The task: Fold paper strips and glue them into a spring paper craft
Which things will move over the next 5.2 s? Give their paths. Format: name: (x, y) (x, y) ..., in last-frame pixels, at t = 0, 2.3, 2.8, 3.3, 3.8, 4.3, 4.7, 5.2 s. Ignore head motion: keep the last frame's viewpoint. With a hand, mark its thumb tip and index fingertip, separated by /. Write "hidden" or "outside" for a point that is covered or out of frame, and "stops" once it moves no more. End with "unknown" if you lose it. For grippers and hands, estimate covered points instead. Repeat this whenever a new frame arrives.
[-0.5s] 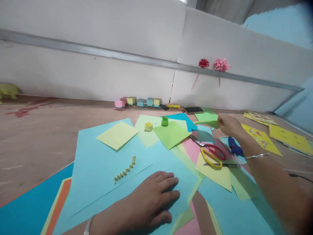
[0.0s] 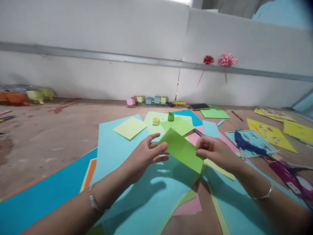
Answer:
scissors with red and yellow handles: (202, 134) hidden (214, 134) stops
slim metal craft knife: (223, 155) (223, 155) (223, 155) (225, 159) (196, 190) (194, 192) (192, 187) (191, 184)
folded green paper: (182, 149) (166, 176) (166, 176) (164, 174) (170, 173) (171, 172) (169, 171) (173, 170)
left hand: (168, 142)/(160, 134) (153, 169)/(153, 167) (153, 168)/(153, 168) (152, 175)/(148, 171) (166, 188)/(170, 168) (166, 180)/(168, 171) (166, 182)/(168, 169) (169, 200)/(178, 177)

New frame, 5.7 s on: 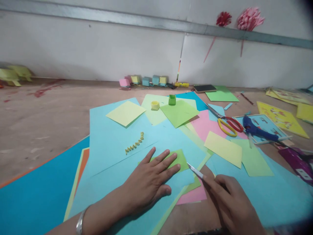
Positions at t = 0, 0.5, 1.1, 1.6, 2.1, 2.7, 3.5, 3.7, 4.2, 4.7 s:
slim metal craft knife: (200, 175) (196, 171) (194, 167) (193, 160) (213, 135) (226, 151) stops
folded green paper: (178, 161) (177, 161) (177, 161) (176, 161) (172, 162) (166, 161) (168, 168) (169, 164) (170, 165) (171, 168)
left hand: (172, 190)/(182, 167) (172, 192)/(181, 167) (173, 193)/(181, 167) (174, 192)/(181, 167) (162, 168)/(173, 154) (148, 169)/(150, 160) (154, 171)/(149, 182) (155, 172)/(150, 179) (157, 168)/(153, 173) (155, 172)/(164, 161)
right hand: (214, 192)/(204, 174) (207, 184)/(198, 171) (205, 181)/(196, 168) (204, 172)/(196, 162) (213, 153)/(204, 146) (180, 150)/(180, 153) (185, 165)/(181, 169) (184, 164)/(187, 169) (185, 160)/(188, 166) (186, 163)/(181, 161)

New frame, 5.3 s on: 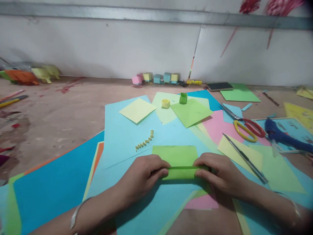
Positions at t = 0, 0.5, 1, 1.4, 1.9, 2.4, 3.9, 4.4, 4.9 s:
folded green paper: (181, 174) (182, 174) (183, 174) (183, 175) (182, 178) (182, 178) (188, 177) (180, 179) (182, 177)
left hand: (166, 169)/(170, 171) (168, 175)/(169, 175) (168, 170)/(167, 178) (166, 170)/(168, 175) (165, 171)/(164, 180) (166, 171)/(165, 181) (166, 180)/(186, 186) (153, 192)/(166, 187) unknown
right hand: (196, 168)/(196, 170) (199, 164)/(201, 171) (198, 167)/(203, 174) (198, 167)/(203, 174) (197, 171)/(203, 176) (198, 168)/(203, 175) (196, 169)/(209, 175) stops

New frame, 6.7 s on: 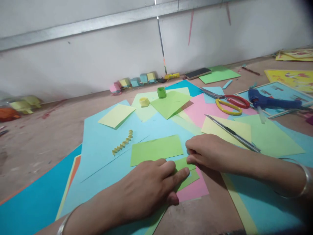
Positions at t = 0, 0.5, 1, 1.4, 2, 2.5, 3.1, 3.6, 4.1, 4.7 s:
folded green paper: (180, 164) (167, 172) (164, 165) (159, 161) (161, 161) (158, 161) (160, 162) (160, 157) (160, 157) (163, 157)
left hand: (175, 194)/(187, 173) (107, 206)/(86, 231) (141, 177)/(146, 173) (135, 164)/(137, 178) (143, 164)/(145, 162) (136, 166)/(138, 176) (144, 174)/(144, 186) (144, 167)/(142, 180) (145, 167)/(141, 178) (146, 166)/(141, 177)
right hand: (189, 157)/(195, 157) (189, 157)/(198, 158) (183, 159)/(177, 150) (183, 148)/(181, 157) (181, 148)/(174, 149) (182, 151)/(169, 151) (180, 156)/(179, 165) (174, 152)/(183, 159) (175, 152)/(184, 159) (183, 147)/(186, 152)

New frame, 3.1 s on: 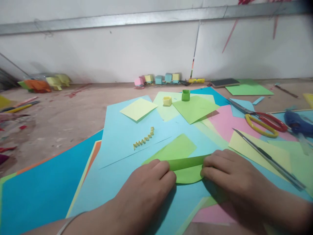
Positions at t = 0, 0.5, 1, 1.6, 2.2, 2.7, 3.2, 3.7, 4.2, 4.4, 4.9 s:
folded green paper: (186, 170) (186, 164) (185, 164) (187, 164) (186, 164) (186, 164) (183, 165) (182, 164) (180, 165) (185, 168) (197, 153)
left hand: (168, 178)/(165, 192) (169, 172)/(164, 184) (169, 171)/(163, 182) (168, 170)/(162, 181) (168, 172)/(161, 181) (168, 172)/(161, 181) (157, 169)/(154, 180) (177, 184)/(187, 176) (155, 182)/(162, 190) (170, 169)/(177, 157) (172, 161)/(162, 140)
right hand: (213, 169)/(206, 178) (202, 162)/(211, 173) (202, 163)/(212, 173) (211, 159)/(214, 165) (213, 184)/(205, 181) (214, 185)/(199, 178) (208, 186)/(191, 175) (208, 187)/(194, 179) (207, 184)/(194, 179) (208, 187)/(193, 175) (214, 165)/(214, 174)

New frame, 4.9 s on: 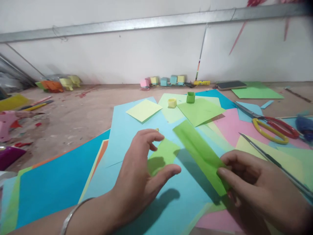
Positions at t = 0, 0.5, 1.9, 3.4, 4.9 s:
folded green paper: (202, 157) (188, 191) (193, 181) (199, 177) (200, 177)
left hand: (177, 164)/(168, 142) (174, 183)/(188, 163) (177, 185)/(176, 197) (186, 189)/(194, 181) (187, 193)/(199, 183)

